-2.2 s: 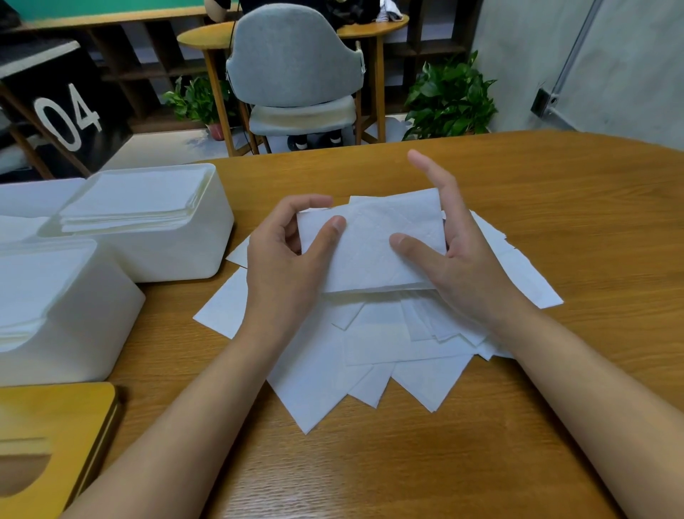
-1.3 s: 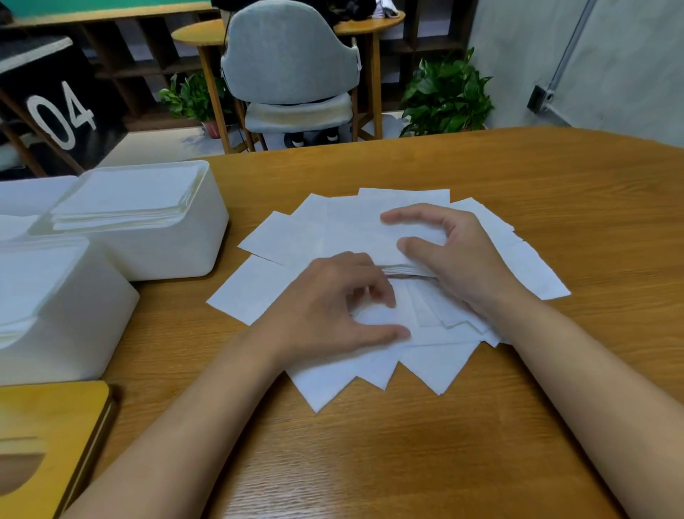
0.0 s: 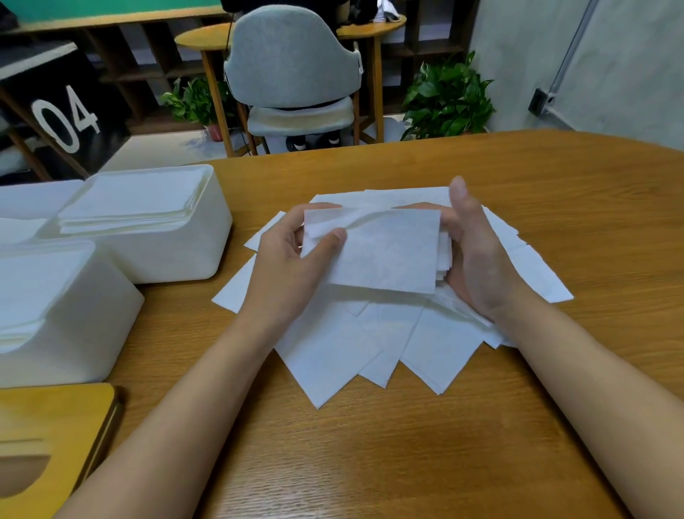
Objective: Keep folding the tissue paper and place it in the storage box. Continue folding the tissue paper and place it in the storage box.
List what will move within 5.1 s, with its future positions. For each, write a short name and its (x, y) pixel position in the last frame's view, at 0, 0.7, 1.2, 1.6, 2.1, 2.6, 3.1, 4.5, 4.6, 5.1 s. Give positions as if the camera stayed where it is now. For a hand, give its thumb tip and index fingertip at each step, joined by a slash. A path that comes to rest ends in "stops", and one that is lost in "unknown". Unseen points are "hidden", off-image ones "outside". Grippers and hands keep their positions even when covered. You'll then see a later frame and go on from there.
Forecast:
stack of white tissues: (376, 248) (376, 237) (377, 247) (372, 247) (367, 251) (212, 212) outside (3, 229) stops
left hand: (339, 230)/(341, 212) (337, 223)/(308, 193) (363, 246)/(330, 189) (338, 229)/(315, 191) (339, 244)/(340, 227) (187, 214)/(179, 174) outside outside outside (117, 172)/(113, 91)
right hand: (446, 184)/(386, 220) (387, 237)/(414, 157) (381, 253)/(416, 161) (391, 238)/(422, 159) (388, 255)/(374, 227) (257, 227)/(244, 172) (15, 194)/(19, 139) (8, 219)/(30, 182) outside/(0, 151) (158, 211)/(166, 119)

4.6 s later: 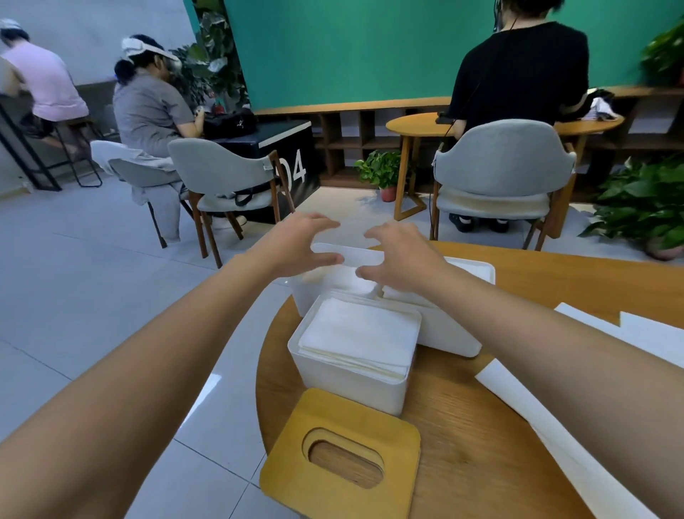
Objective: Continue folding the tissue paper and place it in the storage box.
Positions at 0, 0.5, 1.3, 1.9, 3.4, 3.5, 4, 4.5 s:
stack of white tissues: hidden hidden hidden outside outside outside (681, 403) (656, 405)
left hand: (343, 256)/(338, 222) (527, 296)/(501, 228) (632, 416)/(595, 349) (632, 402)/(610, 372) (594, 405)/(613, 379) (584, 390)/(605, 383) (628, 379)/(639, 358) (642, 387)/(636, 354)
right hand: (357, 269)/(365, 233) (525, 321)/(532, 251) outside (661, 418)/(643, 376) outside outside outside outside

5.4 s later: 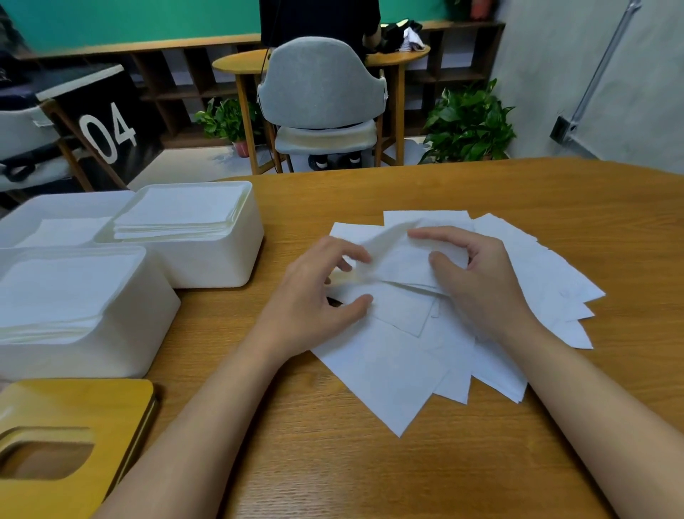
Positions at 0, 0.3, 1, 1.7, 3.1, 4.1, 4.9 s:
stack of white tissues: (406, 260) (410, 250) (373, 281) (404, 265) (403, 254) (408, 236) (374, 276)
left hand: (367, 298)/(367, 262) (379, 319)/(380, 284) (360, 267)/(355, 239) (389, 330)/(389, 308) (362, 264)/(345, 242) (364, 274)/(373, 274) (358, 252)/(352, 231)
right hand: (436, 255)/(412, 231) (439, 258)/(414, 229) (387, 267)/(376, 266) (429, 258)/(404, 256) (424, 247)/(423, 204) (428, 233)/(407, 233) (386, 272)/(387, 226)

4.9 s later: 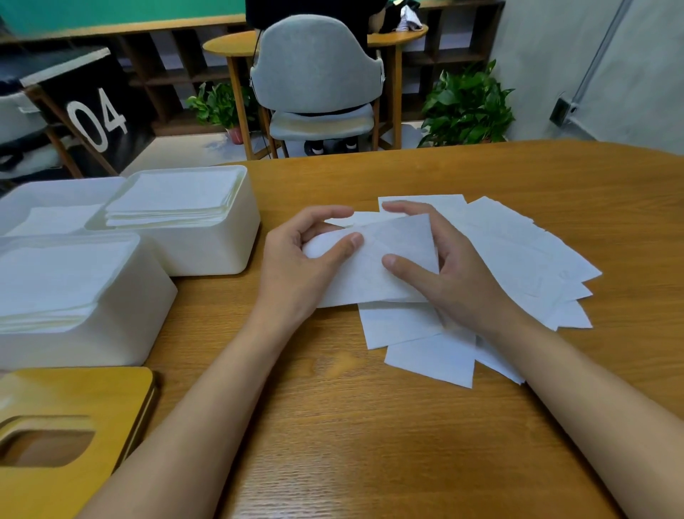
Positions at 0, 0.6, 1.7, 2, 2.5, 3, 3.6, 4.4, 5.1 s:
stack of white tissues: (374, 260) (408, 238) (392, 257) (384, 260) (377, 279) (382, 276) (408, 241) (402, 244) (385, 273)
left hand: (358, 236)/(350, 214) (355, 299)/(387, 289) (368, 245)/(374, 247) (359, 246)/(355, 233) (361, 253)/(365, 257) (363, 249)/(359, 233) (399, 293)/(384, 261) (378, 261)/(379, 266) (372, 257)/(368, 245)
right hand: (386, 257)/(387, 209) (435, 236)/(410, 232) (398, 257)/(393, 251) (399, 253)/(393, 229) (383, 267)/(387, 203) (393, 261)/(384, 206) (428, 244)/(408, 228) (436, 203)/(400, 241) (393, 269)/(388, 266)

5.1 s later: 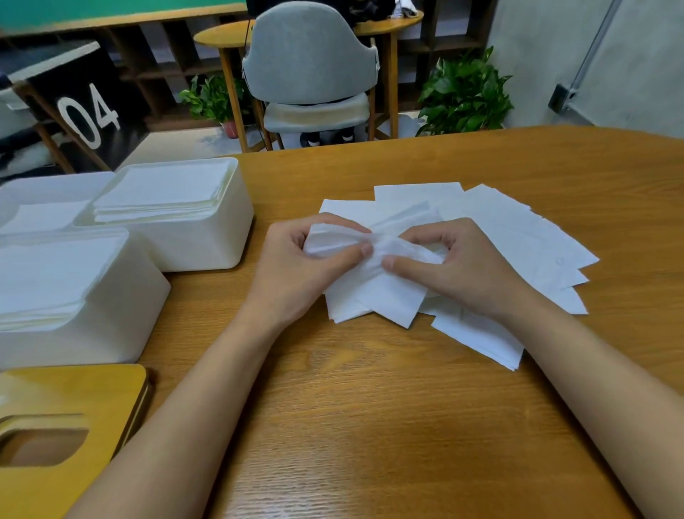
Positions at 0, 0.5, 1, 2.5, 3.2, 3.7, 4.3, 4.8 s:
stack of white tissues: (379, 264) (371, 250) (388, 241) (418, 204) (370, 245) (369, 252) (402, 223) (403, 220)
left hand: (366, 247)/(362, 236) (357, 232)/(347, 226) (354, 231)/(331, 196) (350, 258)/(358, 254) (345, 223)/(338, 211) (358, 229)/(346, 212) (407, 326)/(403, 303) (369, 256)/(381, 254)
right hand: (388, 259)/(383, 257) (386, 247)/(382, 202) (405, 230)/(422, 164) (433, 213)/(416, 191) (386, 249)/(380, 216) (383, 251)/(388, 179) (425, 232)/(398, 223) (416, 207)/(398, 216)

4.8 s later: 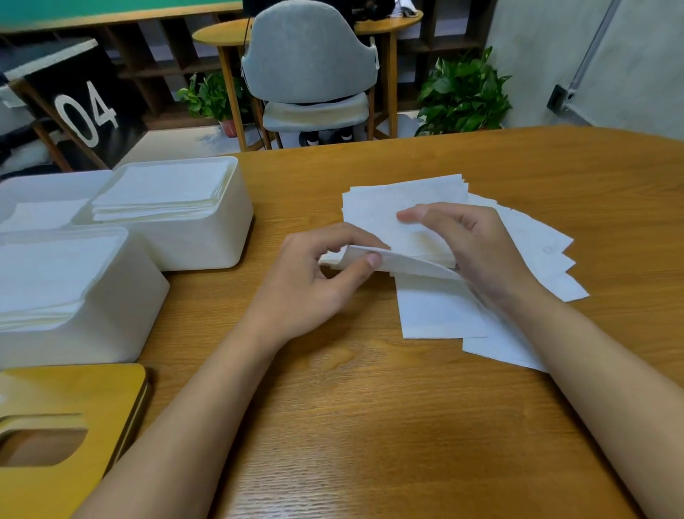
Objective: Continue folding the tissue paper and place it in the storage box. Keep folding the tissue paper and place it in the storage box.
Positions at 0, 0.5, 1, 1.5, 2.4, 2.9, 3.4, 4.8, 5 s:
stack of white tissues: (403, 219) (385, 236) (411, 211) (409, 215) (378, 252) (382, 243) (265, 222) (58, 216) (54, 214)
left hand: (370, 255)/(382, 254) (335, 219)/(344, 216) (388, 292)/(382, 275) (365, 271)/(364, 270) (364, 237)/(353, 214) (345, 227)/(331, 195) (223, 214)/(221, 186) (15, 222)/(30, 209) (11, 219)/(30, 208)
right hand: (417, 207)/(398, 216) (399, 226)/(397, 234) (437, 214)/(409, 205) (429, 221)/(403, 212) (392, 238)/(384, 192) (405, 225)/(417, 163) (292, 228)/(277, 183) (74, 223)/(96, 200) (63, 217)/(90, 193)

